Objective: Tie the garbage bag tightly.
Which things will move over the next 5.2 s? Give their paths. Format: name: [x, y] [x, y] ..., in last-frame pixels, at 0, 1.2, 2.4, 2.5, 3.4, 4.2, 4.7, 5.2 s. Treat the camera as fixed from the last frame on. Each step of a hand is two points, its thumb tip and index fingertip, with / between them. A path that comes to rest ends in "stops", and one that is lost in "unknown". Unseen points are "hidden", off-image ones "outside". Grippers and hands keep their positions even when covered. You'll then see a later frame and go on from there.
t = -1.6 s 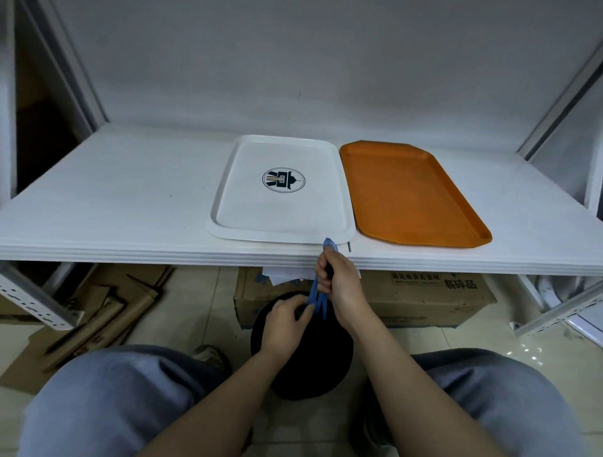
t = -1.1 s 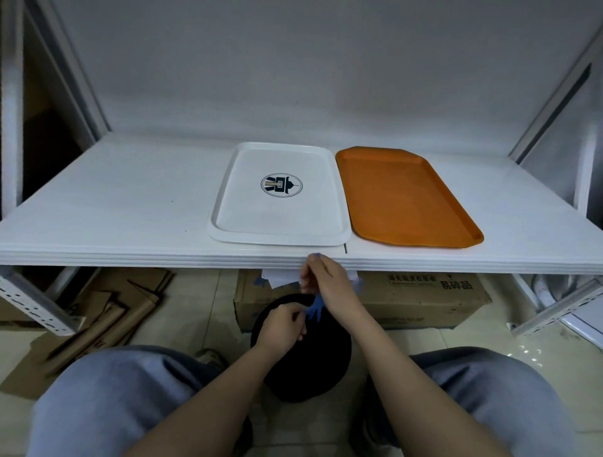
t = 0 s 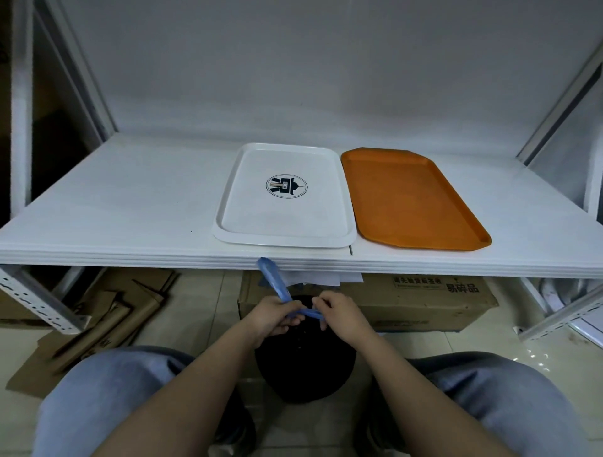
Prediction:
left hand: [300, 301]/[305, 309] [303, 307]/[290, 308] [276, 307]/[278, 327] [270, 313]/[270, 331] [291, 304]/[285, 312] [291, 312]/[297, 322] [302, 317]/[305, 326] [296, 305]/[300, 322]
right hand: [314, 297]/[314, 311] [302, 312]/[296, 310] [323, 306]/[334, 327] [328, 310]/[338, 330] [311, 324]/[318, 325] [308, 324]/[312, 321] [291, 298]/[301, 295] [300, 303]/[296, 285]

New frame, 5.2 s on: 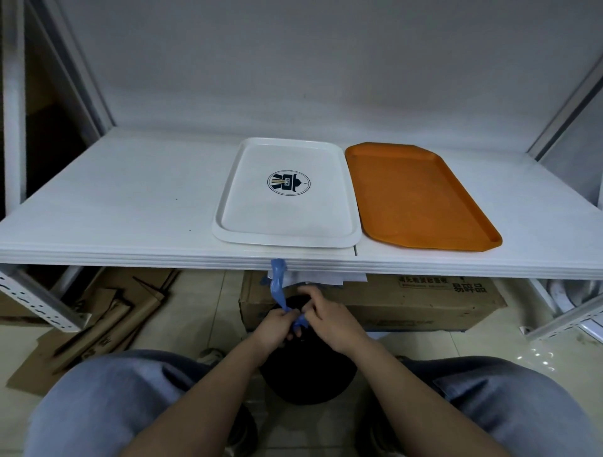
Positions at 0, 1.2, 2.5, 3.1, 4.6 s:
black garbage bag with blue drawstrings: [307, 351] [304, 352] [306, 348] [308, 346] [316, 326]
left hand: [298, 307]/[302, 325] [297, 329]/[290, 321] [293, 320]/[303, 319] [290, 320]/[294, 325] [287, 312]/[290, 336]
right hand: [303, 305]/[298, 286] [306, 322]/[295, 311] [313, 325]/[318, 309] [321, 313]/[322, 318] [348, 279]/[353, 285]

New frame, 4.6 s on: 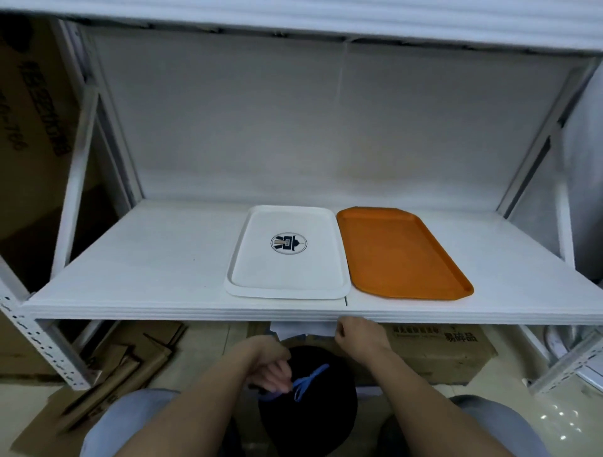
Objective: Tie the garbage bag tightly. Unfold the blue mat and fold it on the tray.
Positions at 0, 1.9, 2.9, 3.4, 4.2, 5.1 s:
white tray with black logo: [288, 252] hidden [359, 248] [354, 249] stops
orange tray: [399, 253] hidden [461, 255] [440, 254] stops

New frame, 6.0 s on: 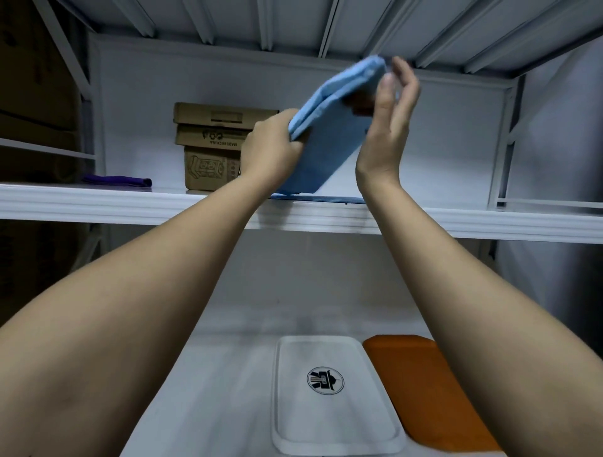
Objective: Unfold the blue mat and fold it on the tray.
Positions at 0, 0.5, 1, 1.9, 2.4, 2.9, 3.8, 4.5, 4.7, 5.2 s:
blue and white mat: [330, 127] [338, 188] [273, 337] [206, 428] [201, 420] [213, 405] [207, 409] [196, 402] [196, 399] [180, 367]
left hand: [298, 130]/[302, 136] [297, 181]/[302, 185] [236, 320]/[233, 320] [170, 420]/[162, 404] [145, 391]/[152, 408] [207, 410]/[197, 402] [201, 360]/[188, 377] [134, 393]/[119, 372] [129, 402]/[137, 371] [124, 370]/[127, 357]
right hand: [388, 89]/[388, 76] [394, 184]/[421, 172] [321, 318]/[332, 315] [239, 402]/[243, 406] [236, 363]/[233, 362] [242, 349]/[241, 357] [204, 346]/[182, 357] [223, 368]/[239, 366] [217, 366]/[232, 360] [219, 337]/[220, 315]

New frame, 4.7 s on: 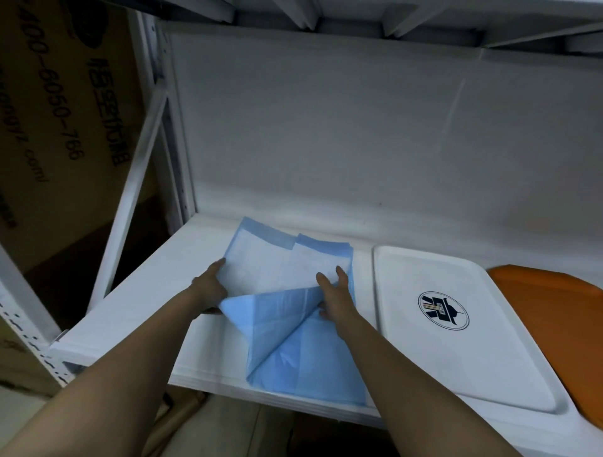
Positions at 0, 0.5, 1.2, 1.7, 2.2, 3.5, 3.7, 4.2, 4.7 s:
blue and white mat: [292, 306] [275, 270] [253, 273] [244, 299] [257, 275] [221, 293] [241, 290] [276, 310] [249, 301]
left hand: [222, 297]/[225, 264] [214, 263]/[215, 248] [190, 286]/[163, 278] [218, 319]/[208, 329] [204, 281]/[178, 271] [202, 340]/[165, 314] [224, 324]/[214, 310] [254, 323]/[236, 343] [285, 306]/[278, 292]
right hand: [318, 276]/[332, 269] [324, 243]/[325, 214] [351, 261]/[378, 253] [299, 298]/[288, 278] [340, 197]/[337, 189] [367, 286]/[368, 276] [387, 261]/[393, 245] [452, 323]/[510, 322] [302, 243]/[311, 224]

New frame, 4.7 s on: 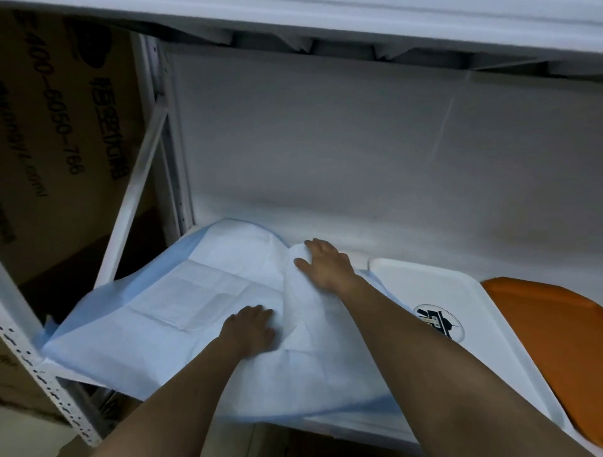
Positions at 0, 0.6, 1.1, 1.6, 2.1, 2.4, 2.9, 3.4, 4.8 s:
blue and white mat: [245, 316] [261, 323] [255, 326] [252, 330] [265, 326] [281, 330] [284, 336] [282, 348] [288, 355]
left hand: [281, 321]/[274, 306] [282, 337]/[272, 310] [289, 318]/[266, 297] [296, 364]/[289, 318] [286, 364]/[284, 321] [285, 332]/[270, 310] [295, 353]/[281, 320] [257, 364]/[260, 340] [212, 351]/[212, 378]
right hand: [298, 257]/[307, 238] [337, 245]/[346, 252] [331, 301]/[344, 314] [328, 258]/[325, 269] [323, 217]/[334, 199] [337, 272]/[346, 256] [324, 322]/[331, 301] [327, 336]/[325, 319] [263, 408]/[264, 368]

